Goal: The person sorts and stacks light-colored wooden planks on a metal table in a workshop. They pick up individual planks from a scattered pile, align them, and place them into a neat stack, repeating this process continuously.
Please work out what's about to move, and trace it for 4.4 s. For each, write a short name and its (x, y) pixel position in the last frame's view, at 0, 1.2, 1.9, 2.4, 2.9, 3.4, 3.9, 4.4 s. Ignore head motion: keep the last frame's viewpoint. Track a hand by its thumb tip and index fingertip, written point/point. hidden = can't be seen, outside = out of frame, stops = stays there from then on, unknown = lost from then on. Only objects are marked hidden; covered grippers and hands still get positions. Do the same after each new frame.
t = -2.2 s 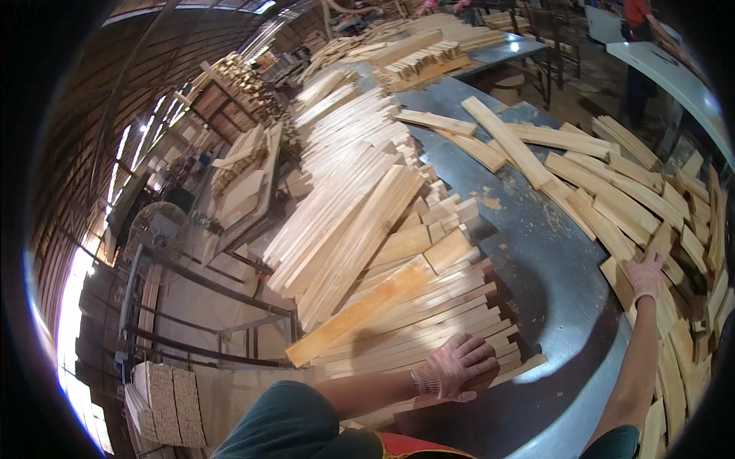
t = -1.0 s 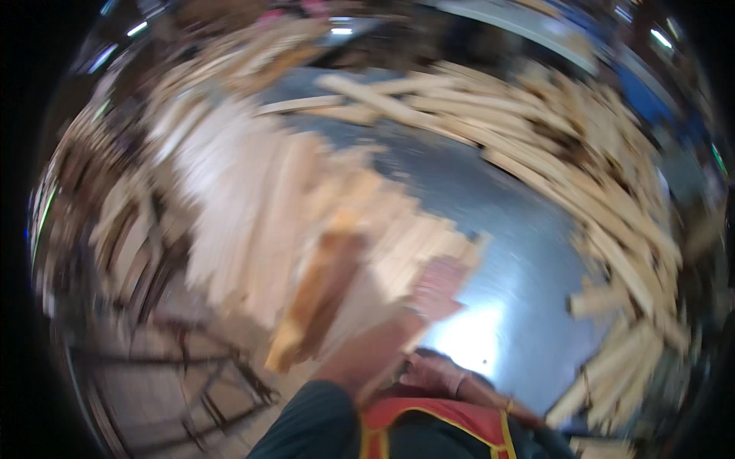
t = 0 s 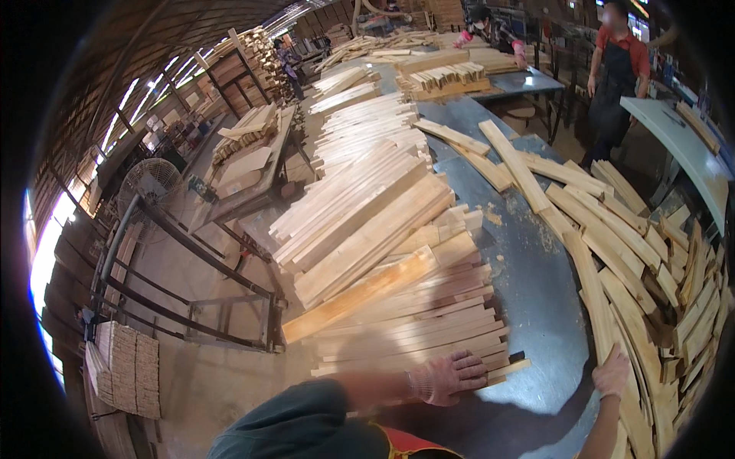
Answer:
light wooden plank: (599, 327) (456, 392) (456, 392) (456, 392) (456, 392) (456, 392) (456, 392) hidden
wide wooden plank: hidden (599, 454) outside (495, 452) (589, 405) (636, 333) stops
light wooden plank: hidden outside outside outside outside outside outside (447, 396)
left hand: (456, 399)/(486, 379) (431, 402)/(457, 392) (422, 403)/(451, 397) (423, 402)/(451, 393) (419, 401)/(444, 392) (425, 400)/(438, 397) (419, 397)/(445, 389) (426, 395)/(446, 384)
right hand: (600, 372)/(620, 346) (513, 457)/(534, 451) outside outside/(489, 458) (512, 456)/(529, 446) outside outside (414, 405)/(427, 400)

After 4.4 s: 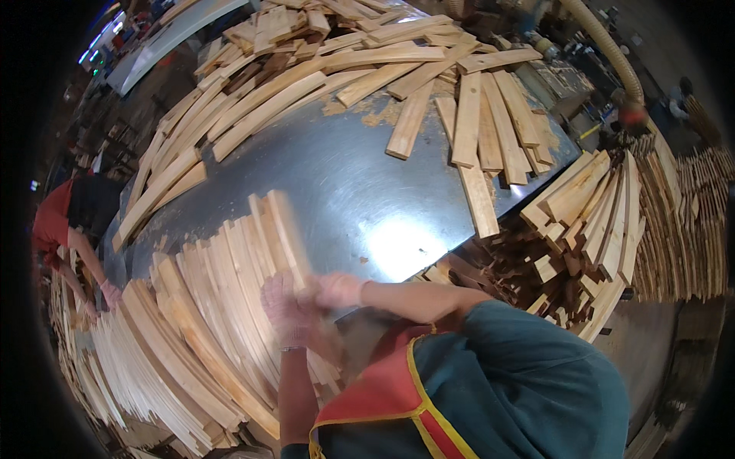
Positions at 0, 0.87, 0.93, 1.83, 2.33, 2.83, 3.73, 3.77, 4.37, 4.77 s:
wooden plank with brown marks: (467, 118) (454, 147) (444, 161) (310, 269) (310, 269) (310, 269) (310, 269) (310, 269) hidden hidden
tan wooden plank: (410, 119) (410, 119) (410, 119) (413, 116) (429, 159) (327, 94) hidden hidden hidden hidden
light wooden plank: (473, 181) (473, 181) (473, 181) (473, 181) (473, 181) (473, 181) (364, 236) (352, 248) hidden hidden
bundle of wooden planks: hidden hidden hidden hidden hidden hidden (283, 292) (283, 292) (292, 297) (321, 260)
left hand: (305, 291)/(287, 272) (311, 299)/(295, 273) (312, 298)/(295, 271) (322, 301)/(296, 275) (321, 301)/(293, 275) (322, 295)/(295, 269) (325, 306)/(296, 289) (325, 314)/(296, 298) (307, 384)/(318, 375) (312, 304)/(303, 305)
right hand: (317, 300)/(315, 289) (466, 164)/(449, 160) (450, 182)/(430, 178) (392, 130)/(415, 112) (450, 185)/(434, 180) (365, 157)/(356, 136) (383, 259)/(389, 239) (371, 270)/(375, 250) (328, 264)/(333, 251) (342, 210)/(343, 192)

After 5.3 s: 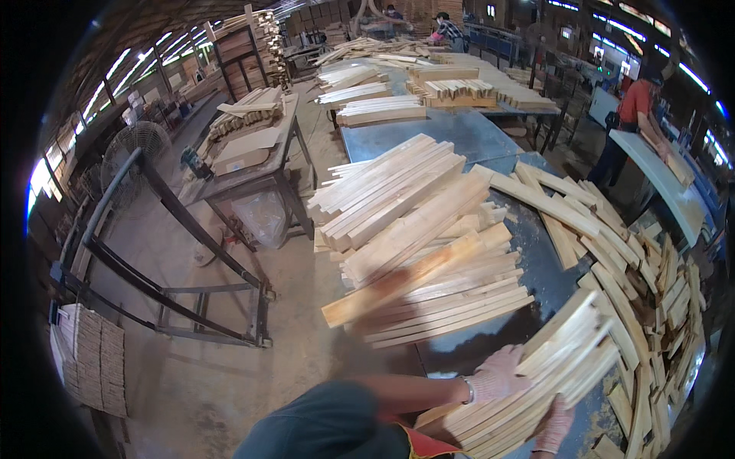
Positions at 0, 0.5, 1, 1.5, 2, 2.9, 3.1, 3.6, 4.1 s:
bundle of wooden planks: (534, 384) (554, 406) (481, 386) (480, 361) (471, 348) (442, 210) (436, 216) (423, 218) (423, 218)
light wooden plank: hidden hidden hidden hidden (543, 207) (543, 207) (543, 207) (537, 218) (531, 278)
left hand: (531, 382)/(520, 345) (524, 381)/(545, 338) (431, 358)/(445, 353) (439, 391)/(449, 379) (484, 411)/(498, 404) (429, 249)/(449, 231) (429, 238)/(446, 221) (432, 237)/(446, 225) (437, 243)/(451, 223)
right hand: (564, 395)/(571, 385) (559, 421)/(581, 409) (469, 434)/(491, 422) (452, 404)/(470, 399) (508, 382)/(507, 389) (449, 224)/(453, 245) (448, 225)/(458, 240) (553, 240)/(561, 217) (523, 317)/(528, 325)

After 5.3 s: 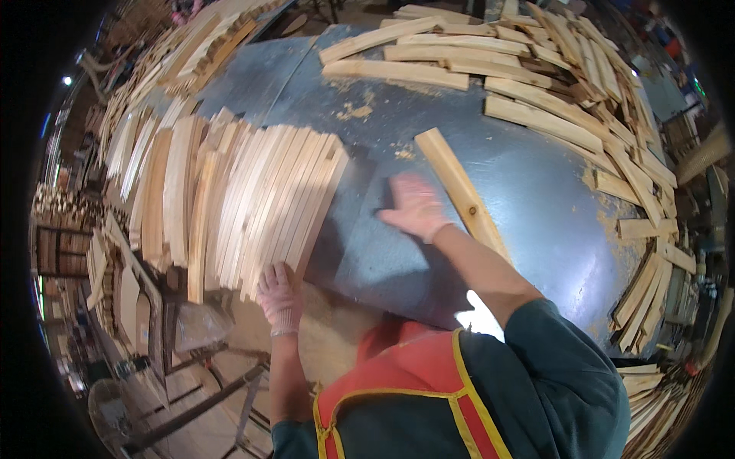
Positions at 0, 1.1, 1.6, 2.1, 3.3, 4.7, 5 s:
light wooden plank: (396, 73) (396, 73) (410, 88) (414, 134) (393, 218) hidden hidden
light wooden plank: hidden (502, 77) (486, 90) (573, 227) (407, 228) hidden hidden
light wooden plank: hidden hidden hidden hidden (589, 258) (528, 213) (500, 211)
light wooden plank: hidden hidden hidden hidden (589, 220) (604, 212) (562, 222)
left hand: (296, 287)/(279, 262) (335, 113)/(342, 83) (332, 87)/(344, 72) (308, 137)/(324, 118) (383, 305)/(382, 275) (472, 250)/(464, 232) (453, 250)/(450, 234)
right hand: (385, 218)/(397, 190) (521, 96)/(533, 93) (517, 78)/(531, 82) (553, 215)/(564, 222) (379, 274)/(398, 251) (586, 212)/(602, 213) (533, 244)/(552, 227)

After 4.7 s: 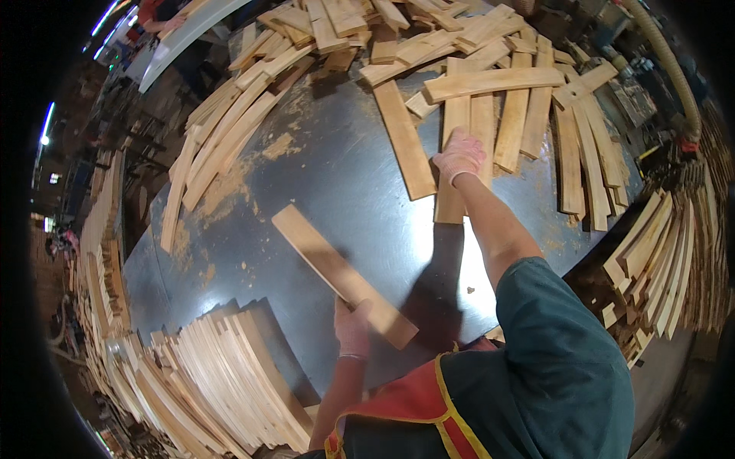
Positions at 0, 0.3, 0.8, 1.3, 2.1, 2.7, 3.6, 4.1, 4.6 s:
light wooden plank: (343, 275) (311, 311) (257, 413) hidden hidden hidden hidden hidden hidden
light wooden plank: (455, 143) (401, 225) (275, 352) (278, 367) (278, 367) (278, 367) hidden hidden hidden
light wooden plank: (403, 138) (403, 138) (403, 138) (403, 135) (375, 148) (348, 274) (285, 382) hidden hidden
light wooden plank: (494, 81) (494, 81) (494, 81) (494, 81) (494, 120) (470, 211) (298, 381) hidden hidden
light wooden plank: (513, 115) (513, 115) (513, 115) (513, 115) (513, 115) (513, 115) (513, 115) (451, 196) (406, 221)
wooden plank with dark knot: hidden hidden hidden hidden hidden hidden (540, 158) (540, 158) (492, 163)
left hand: (366, 304)/(352, 289) (345, 325)/(337, 310) (326, 390)/(294, 384) (342, 385)/(312, 370) (397, 215)/(365, 191) (385, 355)/(380, 326) (366, 400)/(333, 388) (414, 304)/(393, 271) (412, 295)/(406, 268)
right hand: (442, 156)/(461, 136) (403, 258)/(415, 216) (320, 388)/(312, 365) (372, 208)/(381, 175) (455, 140)/(467, 130) (467, 253)/(479, 213) (334, 318)/(330, 300) (455, 269)/(461, 232) (507, 219)/(482, 210)

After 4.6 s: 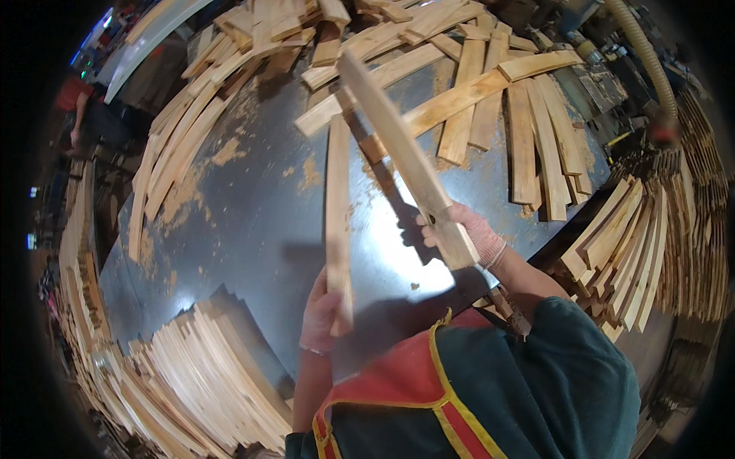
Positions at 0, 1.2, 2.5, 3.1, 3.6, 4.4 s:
light wooden plank: (338, 220) (250, 362) hidden hidden hidden hidden
wooden plank with dark knot: (410, 161) (328, 253) (212, 398) (477, 326) (648, 227) hidden
yellowish wooden plank: (442, 107) (420, 123) (233, 365) hidden hidden hidden
light wooden plank: hidden hidden hidden (469, 113) (391, 114) (341, 180)
left hand: (350, 294)/(347, 266) (360, 333)/(332, 311) (295, 420)/(283, 399) (302, 332)/(288, 288) (318, 193)/(295, 158) (318, 283)/(285, 264)
right hand: (448, 214)/(424, 205) (420, 140)/(409, 114) (261, 361)/(266, 357) (508, 266)/(511, 259) (652, 249)/(660, 244) (449, 85)/(435, 61)

